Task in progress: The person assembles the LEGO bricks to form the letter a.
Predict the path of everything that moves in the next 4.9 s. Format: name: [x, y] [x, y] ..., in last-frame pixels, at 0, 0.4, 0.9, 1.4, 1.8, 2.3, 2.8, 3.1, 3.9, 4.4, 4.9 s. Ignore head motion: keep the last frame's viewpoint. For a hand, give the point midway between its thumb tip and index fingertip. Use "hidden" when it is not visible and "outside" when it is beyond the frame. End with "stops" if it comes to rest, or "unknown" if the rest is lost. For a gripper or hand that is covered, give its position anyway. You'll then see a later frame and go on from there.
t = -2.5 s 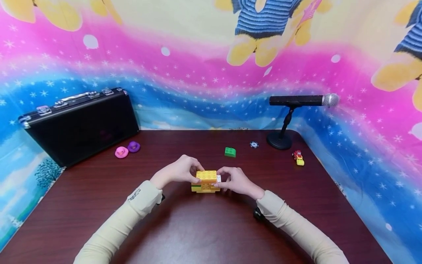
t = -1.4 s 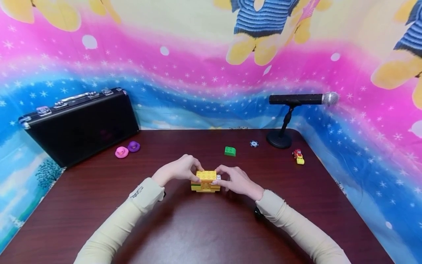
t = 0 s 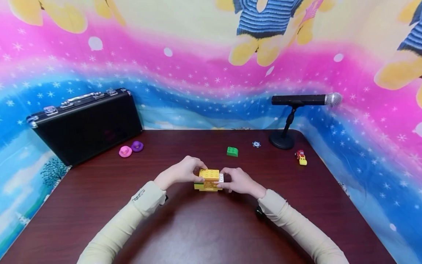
yellow and orange LEGO assembly: [209, 180] [209, 178] [210, 177] [211, 176] [210, 176] [209, 172] [208, 171] stops
left hand: [202, 176] [203, 177] [205, 179] [203, 175] [203, 175] [205, 172] [203, 171] [202, 171] stops
right hand: [214, 182] [214, 179] [214, 177] [214, 176] [213, 175] [214, 171] [226, 158] [229, 150] [229, 151] [231, 151] [228, 149]

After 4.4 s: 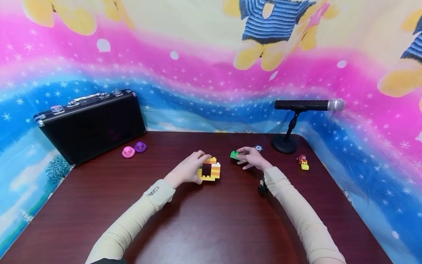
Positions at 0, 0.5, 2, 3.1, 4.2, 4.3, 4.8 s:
yellow and orange LEGO assembly: [209, 169] [208, 170] [209, 164] [209, 161] [209, 165] stops
green LEGO brick: [235, 155] [233, 155] [229, 162] [224, 172] stops
left hand: [204, 169] [203, 170] [204, 163] [205, 160] [204, 163] stops
right hand: [233, 153] [230, 151] [226, 158] [222, 168] stops

